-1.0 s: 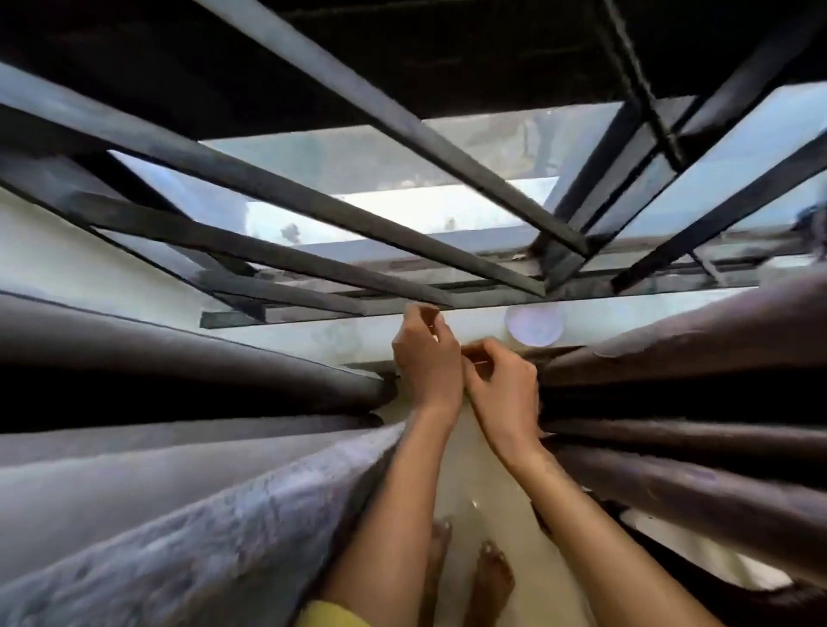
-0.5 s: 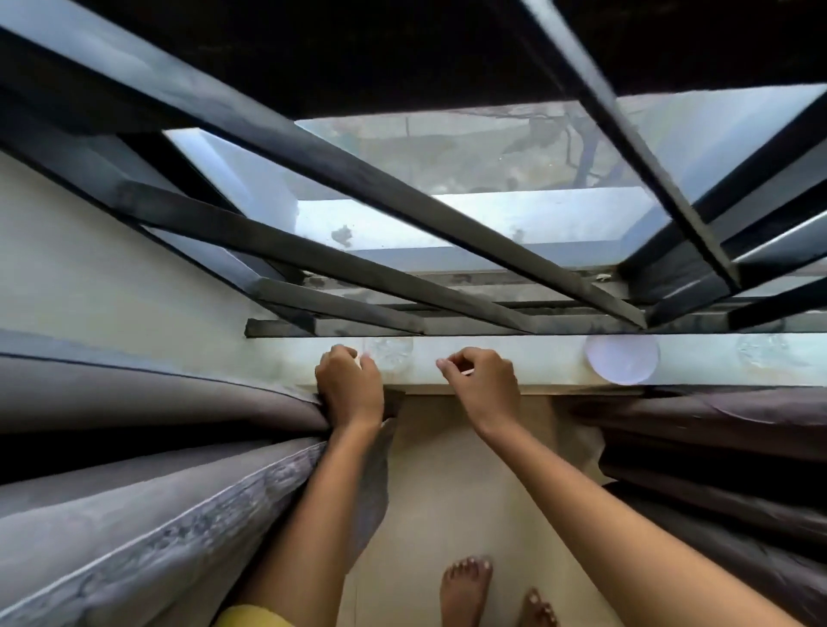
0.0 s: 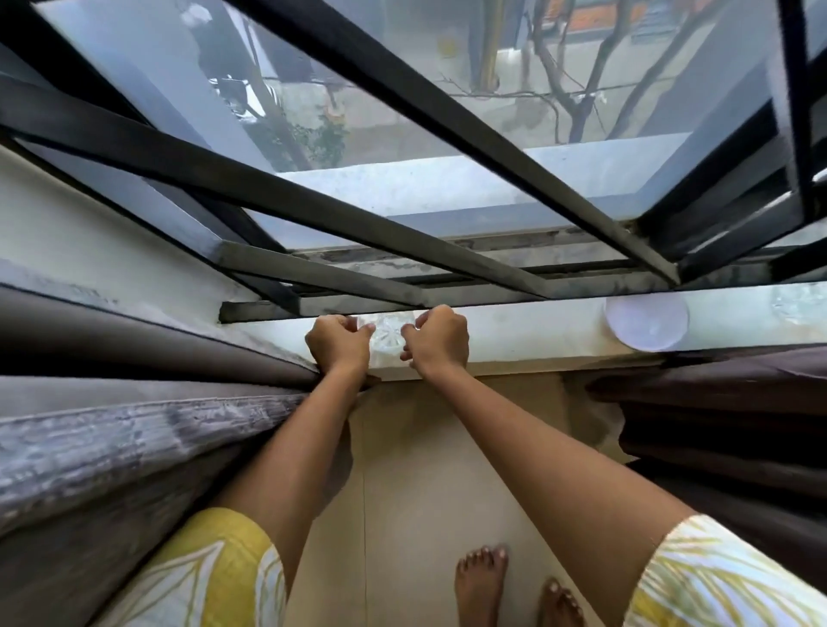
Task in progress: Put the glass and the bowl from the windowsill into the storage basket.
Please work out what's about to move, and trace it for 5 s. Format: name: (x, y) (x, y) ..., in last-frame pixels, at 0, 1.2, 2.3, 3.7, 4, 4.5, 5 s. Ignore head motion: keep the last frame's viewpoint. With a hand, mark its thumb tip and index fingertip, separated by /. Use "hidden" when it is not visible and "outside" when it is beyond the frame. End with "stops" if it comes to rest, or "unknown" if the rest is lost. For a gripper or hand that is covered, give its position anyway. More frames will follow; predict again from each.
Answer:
clear patterned glass: (388, 334) hidden outside stops
small lavender bowl: (647, 319) hidden hidden (636, 336) (701, 495) hidden hidden

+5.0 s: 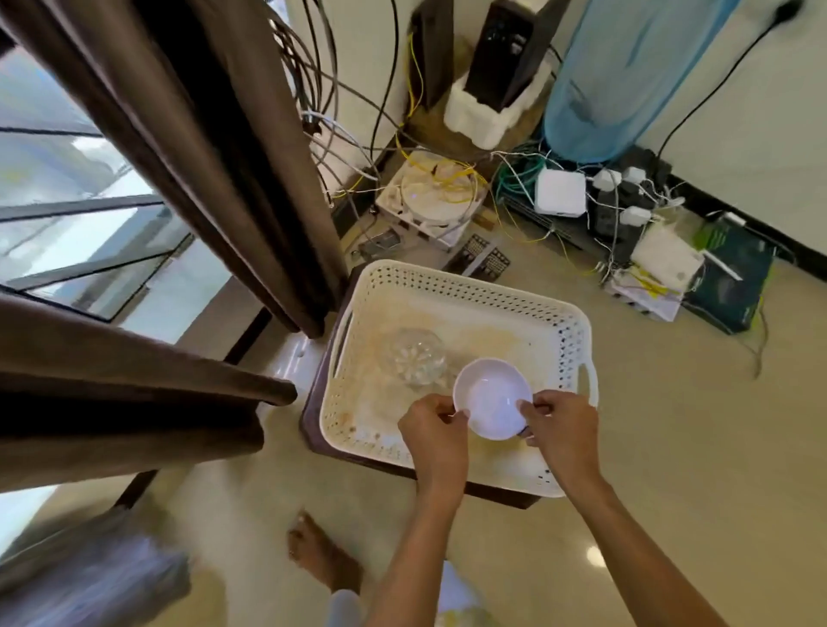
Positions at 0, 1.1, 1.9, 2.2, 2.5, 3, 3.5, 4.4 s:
clear patterned glass: (183, 285) (183, 285) (183, 285) (187, 291) (204, 301) (350, 326) (558, 380) (526, 342)
left hand: (463, 411)/(463, 406) (102, 222)/(120, 225) (167, 284)/(168, 301) (168, 301)/(163, 300) (175, 311)/(170, 312) (326, 344)/(315, 338) (542, 387)/(533, 378) (519, 343)/(504, 337)
right hand: (519, 400)/(520, 412) (202, 269)/(181, 270) (176, 271)/(191, 274) (187, 283)/(198, 287) (209, 295)/(210, 308) (374, 334)/(356, 346) (586, 395)/(569, 402) (548, 346)/(536, 359)

